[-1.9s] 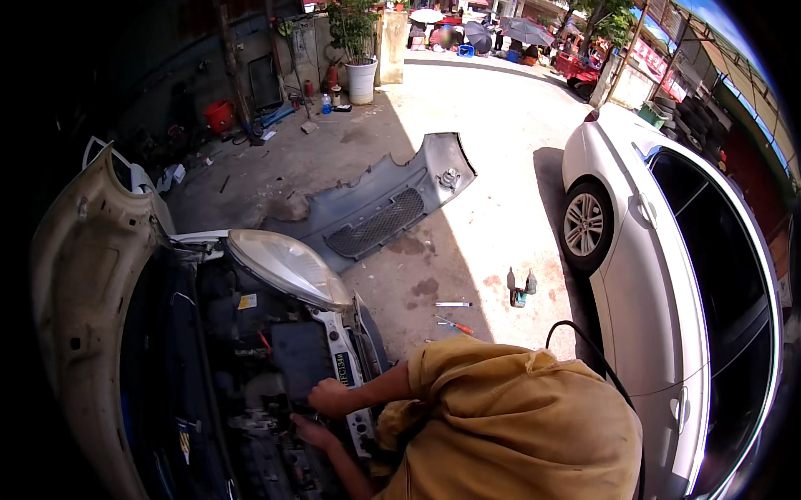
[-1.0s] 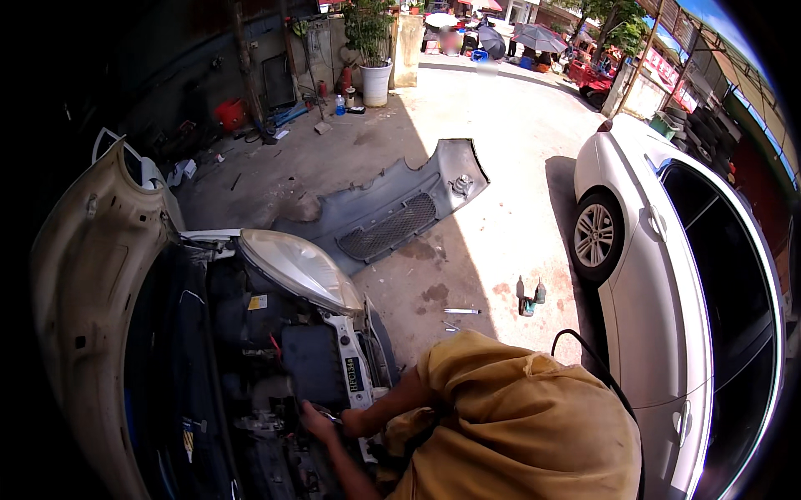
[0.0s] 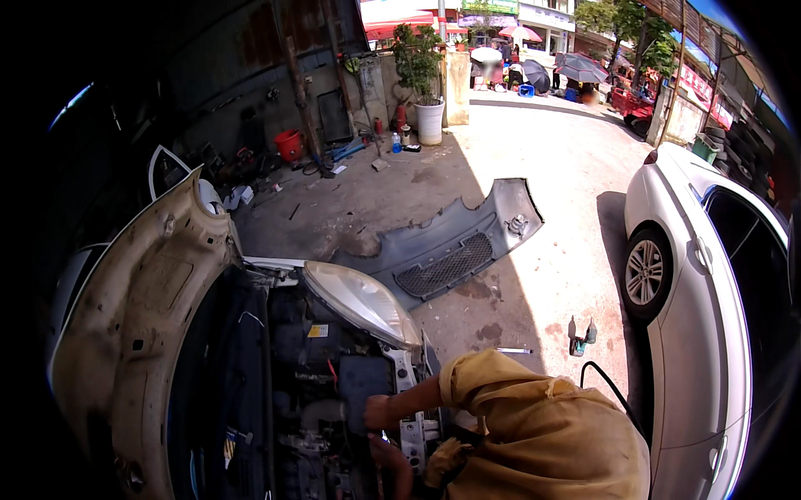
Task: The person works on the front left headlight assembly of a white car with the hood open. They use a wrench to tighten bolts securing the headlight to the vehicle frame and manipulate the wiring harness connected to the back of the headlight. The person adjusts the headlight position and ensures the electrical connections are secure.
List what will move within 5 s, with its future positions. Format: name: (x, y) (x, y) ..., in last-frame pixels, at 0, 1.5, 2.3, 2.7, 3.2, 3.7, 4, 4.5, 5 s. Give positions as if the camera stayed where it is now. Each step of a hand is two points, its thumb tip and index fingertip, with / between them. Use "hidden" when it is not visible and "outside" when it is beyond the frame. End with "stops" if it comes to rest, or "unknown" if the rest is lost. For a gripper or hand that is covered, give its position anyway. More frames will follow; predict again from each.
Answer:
left hand: (366, 435)/(372, 438) (354, 426)/(365, 427) (349, 432)/(354, 429) (348, 423)/(363, 424) (354, 443)/(368, 442) (363, 433)/(375, 433) (350, 416)/(364, 422) (342, 438)/(355, 434) (362, 432)/(366, 428)
right hand: (386, 426)/(382, 421) (373, 452)/(382, 452) (379, 457)/(385, 453) (369, 448)/(380, 446) (382, 435)/(381, 430) (377, 423)/(374, 417) (393, 450)/(393, 443) (377, 435)/(375, 428) (373, 420)/(372, 417)

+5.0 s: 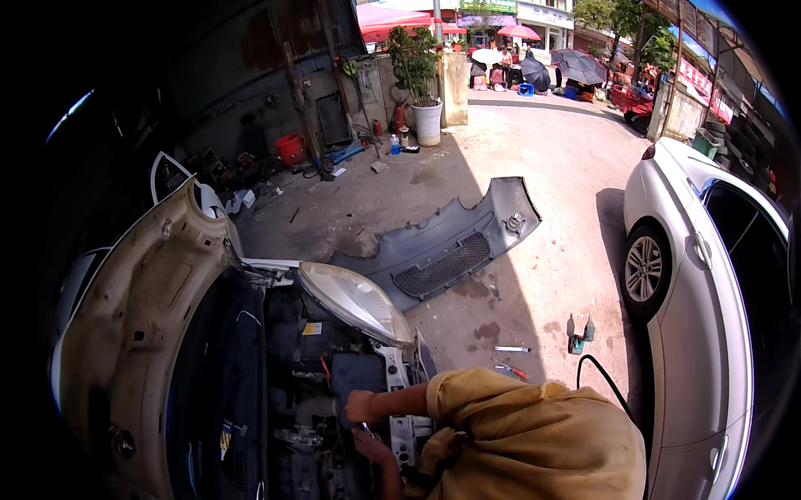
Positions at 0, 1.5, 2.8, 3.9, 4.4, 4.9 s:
chrome ratchet wrench with black handle: (365, 427) (358, 430) (368, 430) (370, 423) (376, 328) (368, 337)
left hand: (352, 429)/(357, 425) (340, 418)/(356, 424) (346, 428)/(359, 433) (355, 424)/(359, 421) (331, 406)/(333, 408) (351, 381)/(348, 383)
right hand: (363, 417)/(362, 414) (364, 436)/(366, 428) (378, 424)/(378, 420) (375, 425)/(367, 414) (374, 335)/(368, 324) (368, 340)/(363, 333)

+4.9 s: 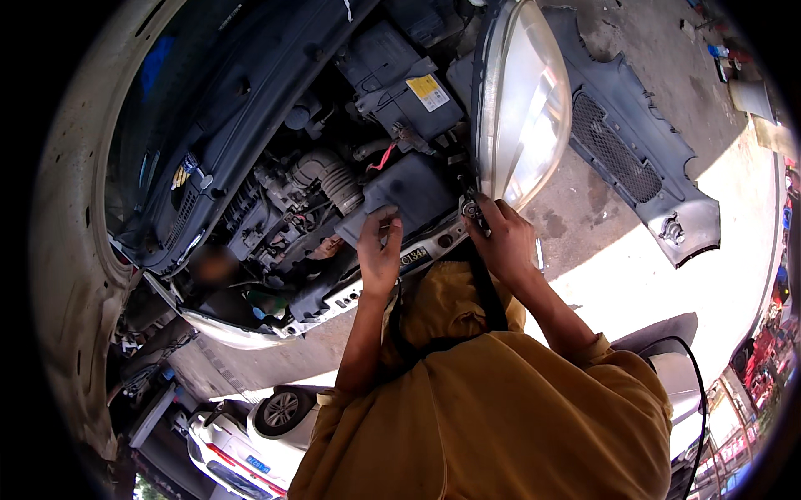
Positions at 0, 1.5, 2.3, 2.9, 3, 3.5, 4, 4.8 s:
chrome ratchet wrench with black handle: (476, 214) (461, 195) (468, 193) (458, 181) (468, 176) (474, 176) (471, 180) hidden
left hand: (397, 221)/(393, 211) (471, 168)/(475, 168) (468, 177)/(471, 173) (457, 155)/(465, 153) (464, 162)/(470, 162) (462, 162)/(470, 165) (459, 167)/(466, 166) (461, 151)/(465, 162)
right hand: (471, 218)/(480, 200) (450, 239)/(460, 207) (461, 222)/(467, 213) (441, 212)/(454, 208) (462, 210)/(473, 209) (483, 206)/(492, 198) (483, 206)/(490, 200) (511, 227)/(512, 224)

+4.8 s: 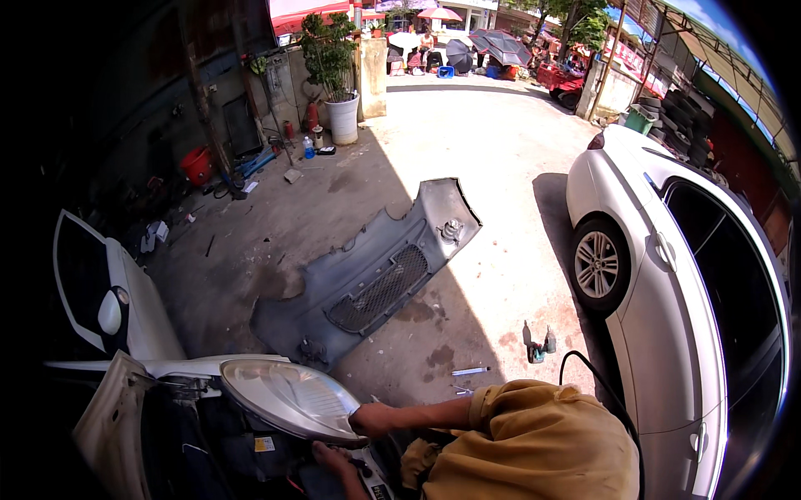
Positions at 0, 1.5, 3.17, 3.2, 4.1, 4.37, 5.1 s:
chrome ratchet wrench with black handle: hidden (319, 446) (346, 451) stops
left hand: (312, 442)/(322, 441) (324, 441)/(326, 448) (334, 455)/(337, 449) stops
right hand: (358, 430)/(360, 427) (388, 435)/(392, 431) (371, 464)/(363, 456) (371, 464)/(363, 456) (363, 461)/(353, 452) stops

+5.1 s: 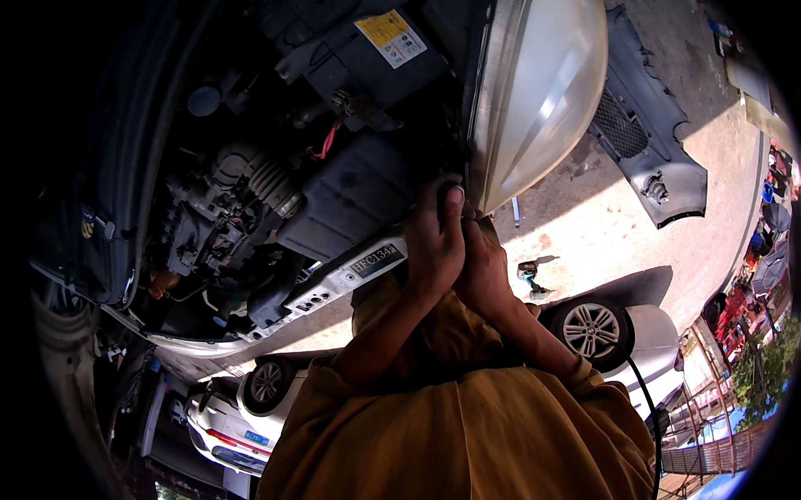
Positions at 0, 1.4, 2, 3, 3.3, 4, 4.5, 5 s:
chrome ratchet wrench with black handle: (458, 203) (430, 160) (418, 156) hidden hidden (444, 163) (415, 164) (426, 168)
left hand: (455, 192)/(455, 183) (419, 128)/(425, 123) (428, 132)/(429, 135) unknown
right hand: (449, 249)/(463, 203) (430, 183)/(439, 191) (417, 161)/(410, 156) (437, 159)/(445, 176) (438, 154)/(445, 169) (439, 181)/(445, 175) (420, 188)/(433, 180) (433, 193)/(441, 177)

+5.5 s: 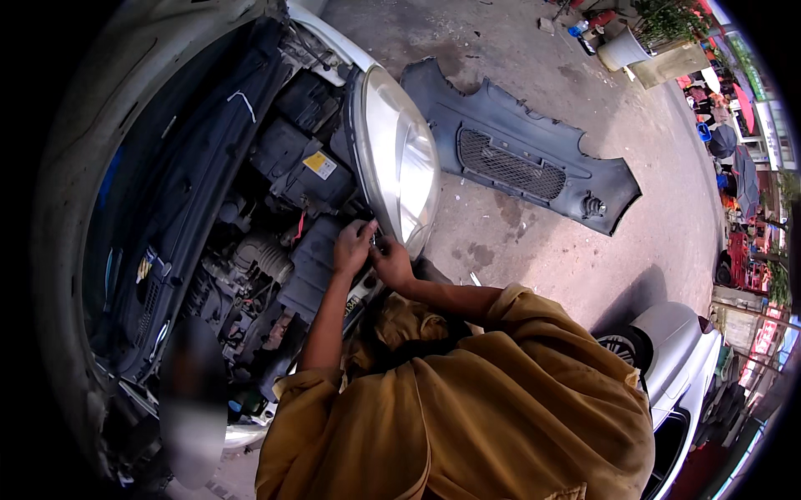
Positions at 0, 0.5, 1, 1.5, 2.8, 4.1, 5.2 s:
chrome ratchet wrench with black handle: (377, 242) (383, 248) (377, 242) (394, 248) (379, 228) (371, 240) (377, 234)
left hand: (374, 222)/(369, 230) (371, 230)/(371, 233) (364, 236)/(377, 252) (385, 225)/(377, 246) (370, 220)/(372, 243) (375, 218)/(362, 230) (370, 224)/(365, 240)
right hand: (372, 249)/(377, 248) (380, 250)/(384, 247) (379, 251)/(386, 240) (383, 250)/(384, 256) (393, 229)/(397, 222) (370, 243)/(374, 256) (374, 238)/(385, 243)

